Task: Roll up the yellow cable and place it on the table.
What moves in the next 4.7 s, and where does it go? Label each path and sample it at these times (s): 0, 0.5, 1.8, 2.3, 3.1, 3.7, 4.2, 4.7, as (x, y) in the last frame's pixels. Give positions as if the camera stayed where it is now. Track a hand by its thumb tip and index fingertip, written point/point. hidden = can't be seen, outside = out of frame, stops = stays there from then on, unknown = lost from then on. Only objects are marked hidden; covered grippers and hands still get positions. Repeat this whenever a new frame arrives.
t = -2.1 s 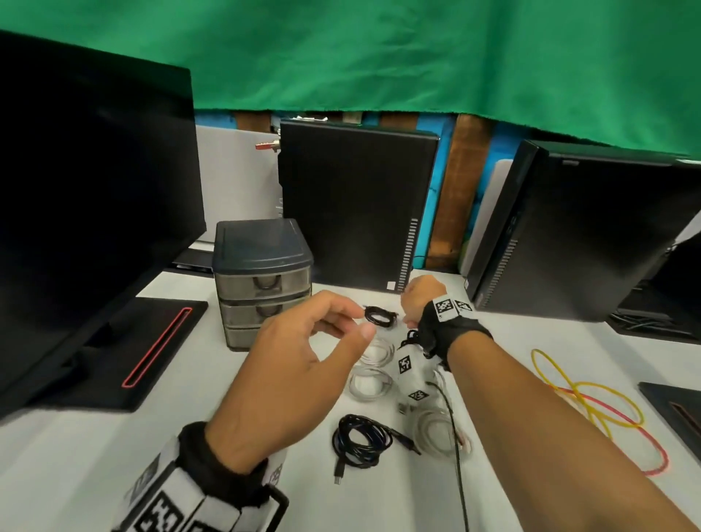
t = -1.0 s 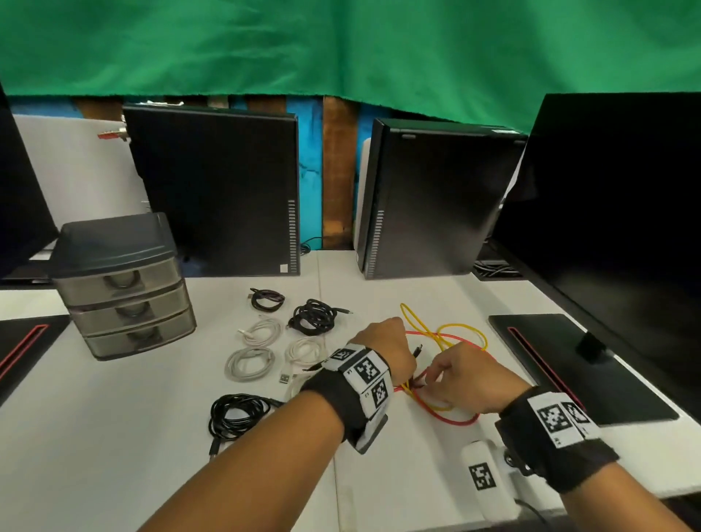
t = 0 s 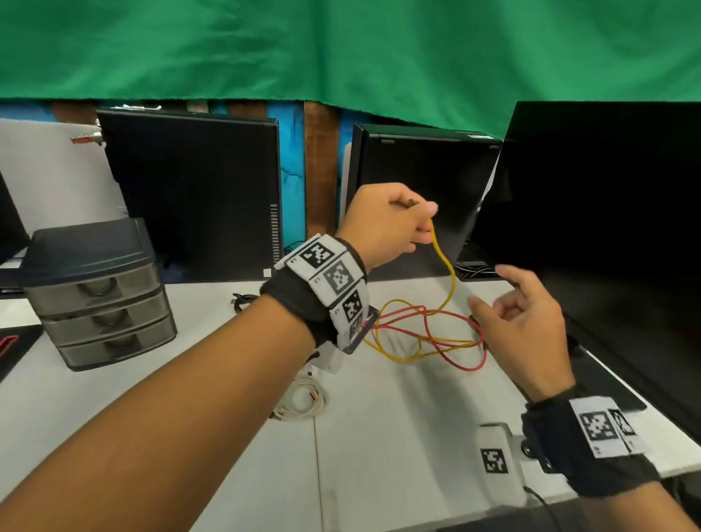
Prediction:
yellow cable: (422, 318) (464, 261) (414, 348) (381, 377) (234, 403) (290, 405) (230, 413) (243, 374)
red cable: (436, 335) (449, 358) (422, 319) stops
left hand: (430, 202)/(429, 211) (346, 137)/(349, 143) (361, 289)/(375, 316) (304, 287)/(329, 310) (233, 334)/(255, 345) (276, 370)/(302, 415) (260, 351)/(290, 351) (280, 383)/(253, 408)
right hand: (472, 296)/(497, 266) (470, 304)/(470, 322) (391, 320)/(380, 320) (329, 426)/(328, 409) (283, 445)/(273, 429) (326, 368)/(303, 359) (271, 476)/(257, 465) (373, 317)/(348, 302)

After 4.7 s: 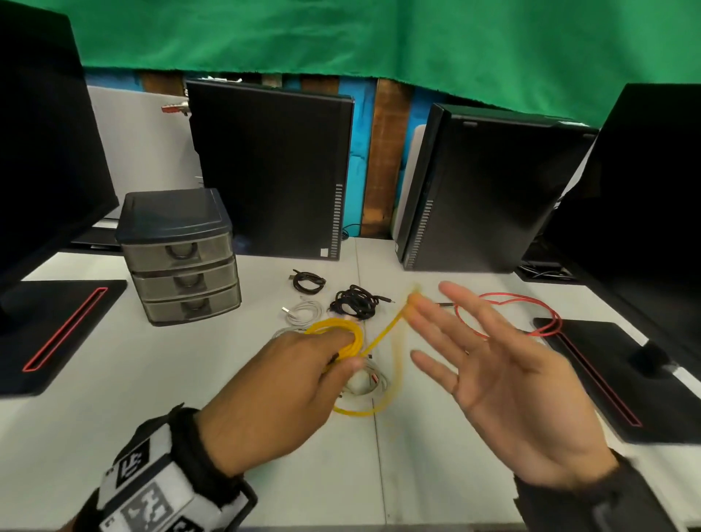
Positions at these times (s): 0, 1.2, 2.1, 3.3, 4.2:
yellow cable: (353, 349) (370, 363) (365, 361) (384, 429) (357, 384)
left hand: (365, 363)/(336, 383) (335, 298)/(358, 333) (334, 344)/(334, 389) (388, 351)/(375, 425) (361, 332)/(333, 382)
right hand: (472, 307)/(439, 289) (388, 438)/(367, 357) (441, 395)/(429, 397) (408, 388)/(389, 384) (359, 391)/(354, 367)

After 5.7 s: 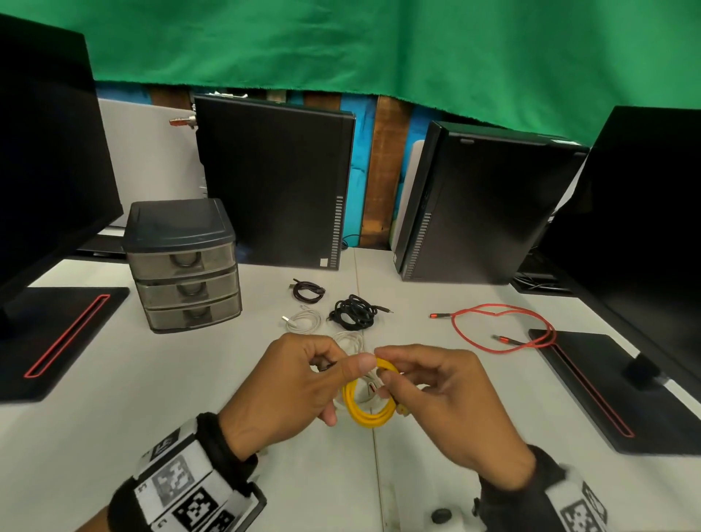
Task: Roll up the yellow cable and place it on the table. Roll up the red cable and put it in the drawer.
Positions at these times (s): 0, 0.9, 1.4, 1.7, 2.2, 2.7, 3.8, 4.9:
yellow cable: (370, 393) (400, 356) stops
red cable: (502, 327) (511, 328) (516, 348) (513, 355) (517, 351) (523, 344) (418, 354) (354, 357)
left hand: (373, 361)/(353, 379) (367, 362)/(366, 364) (379, 380)/(383, 380) (381, 385)/(383, 383) (387, 389)/(387, 386) (390, 395)/(389, 390) (297, 265)/(293, 318) (343, 323)/(369, 352)
right hand: (384, 376)/(372, 358) (508, 370)/(498, 344) (538, 368)/(543, 371) (532, 398)/(532, 363) (546, 368)/(550, 383) (528, 380)/(548, 367) (445, 358)/(423, 342) (383, 390)/(365, 395)

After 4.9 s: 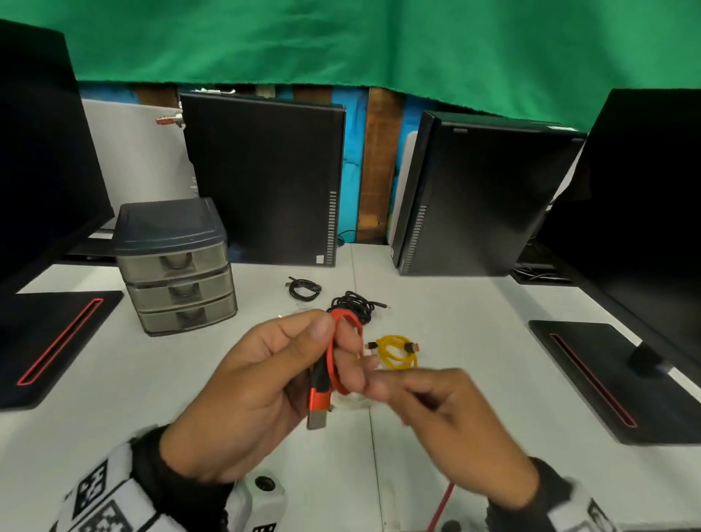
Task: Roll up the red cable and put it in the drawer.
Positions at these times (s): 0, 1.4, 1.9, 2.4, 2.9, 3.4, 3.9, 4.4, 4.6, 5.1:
red cable: (342, 356) (368, 397) (317, 361) (333, 355) (363, 402) (358, 426) (359, 384) (383, 389) (383, 390) (369, 389)
left hand: (329, 321)/(357, 351) (361, 381)/(361, 436) (324, 316)/(348, 352) (323, 310)/(378, 343) (368, 357)/(388, 379) (372, 395)/(356, 451) (341, 334)/(368, 336) (369, 352)/(389, 382) (385, 389)/(400, 366) (369, 377)/(369, 390)
right hand: (378, 388)/(359, 394) (393, 393)/(376, 394) (332, 457)/(311, 456) (403, 361)/(385, 355) (329, 471)/(323, 473) (372, 385)/(364, 394) (379, 382)/(378, 361) (406, 364)/(397, 345) (405, 362)/(394, 345) (385, 370)/(378, 363)

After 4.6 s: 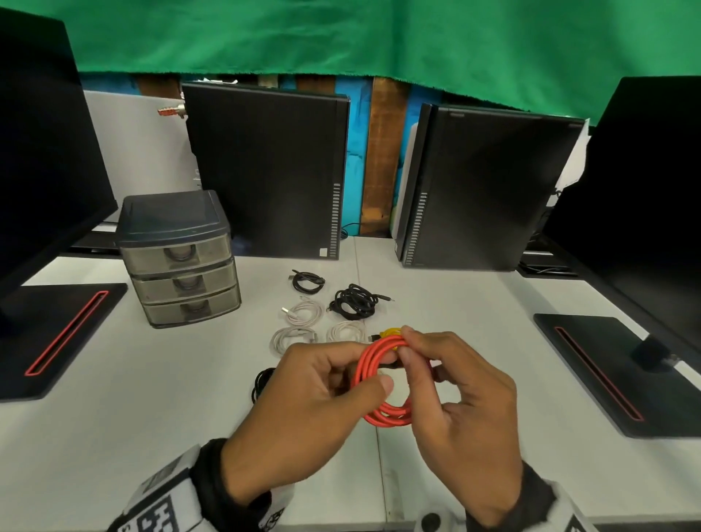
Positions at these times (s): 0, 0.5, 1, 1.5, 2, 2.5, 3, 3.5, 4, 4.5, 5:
red cable: (388, 382) (374, 380) (371, 384) (371, 390) (384, 367) (394, 366) (410, 344) (357, 379) (378, 396) (344, 375) (291, 337)
left hand: (390, 381)/(405, 358) (373, 369)/(374, 382) (368, 382)/(377, 383) (367, 341)/(383, 386) (366, 355)/(386, 348) (353, 361)/(390, 350) (303, 318)/(335, 320) (369, 352)/(386, 338) (365, 369)/(397, 333) (332, 356)/(370, 330) (192, 270)/(212, 284)
right hand: (410, 354)/(399, 337) (390, 362)/(383, 355) (387, 387)/(378, 348) (378, 373)/(385, 356) (395, 358)/(417, 358) (403, 357)/(423, 355) (434, 345)/(450, 342) (378, 369)/(397, 367) (385, 383)/(372, 336) (355, 362)/(347, 340) (307, 316)/(310, 315)

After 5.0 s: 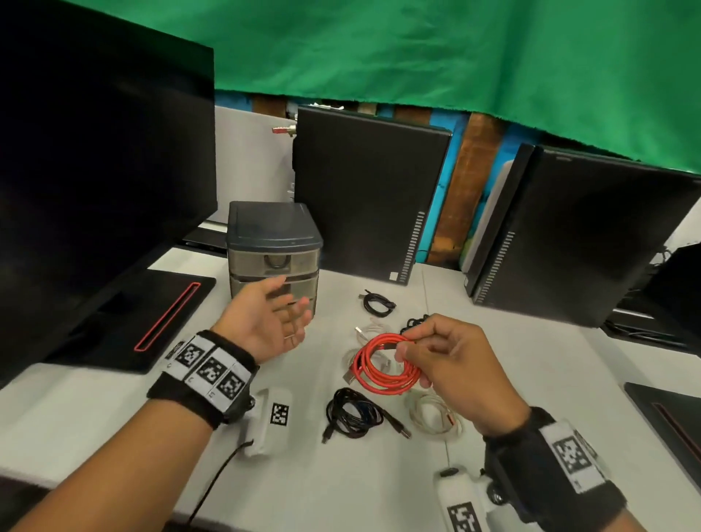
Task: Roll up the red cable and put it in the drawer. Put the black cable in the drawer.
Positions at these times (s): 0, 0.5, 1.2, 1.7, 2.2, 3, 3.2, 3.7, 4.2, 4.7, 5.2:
red cable: (386, 364) (370, 325) (362, 303) (294, 288) (256, 308) (253, 284) stops
translucent plastic drawer: (287, 291) (274, 284) (282, 299) (268, 315) stops
coiled black USB cable: (354, 414) (354, 414) (354, 414) (354, 414) (354, 414) (354, 414) (354, 414) (348, 414) (340, 405) (290, 250) (284, 297)
left hand: (290, 280)/(301, 294) (301, 295)/(293, 295) (315, 339)/(301, 318) (267, 322)/(266, 320) (251, 326)/(258, 330) (251, 321)/(257, 323) (250, 320)/(258, 325) stops
right hand: (400, 345)/(403, 345) (386, 305)/(388, 306) (379, 286)/(380, 287) (312, 274)/(313, 276) (254, 320)/(275, 318) (281, 283)/(278, 275) (327, 283)/(323, 285) (344, 401)/(332, 379) (349, 395)/(351, 386) (307, 245)/(321, 240) (302, 279)/(309, 286)

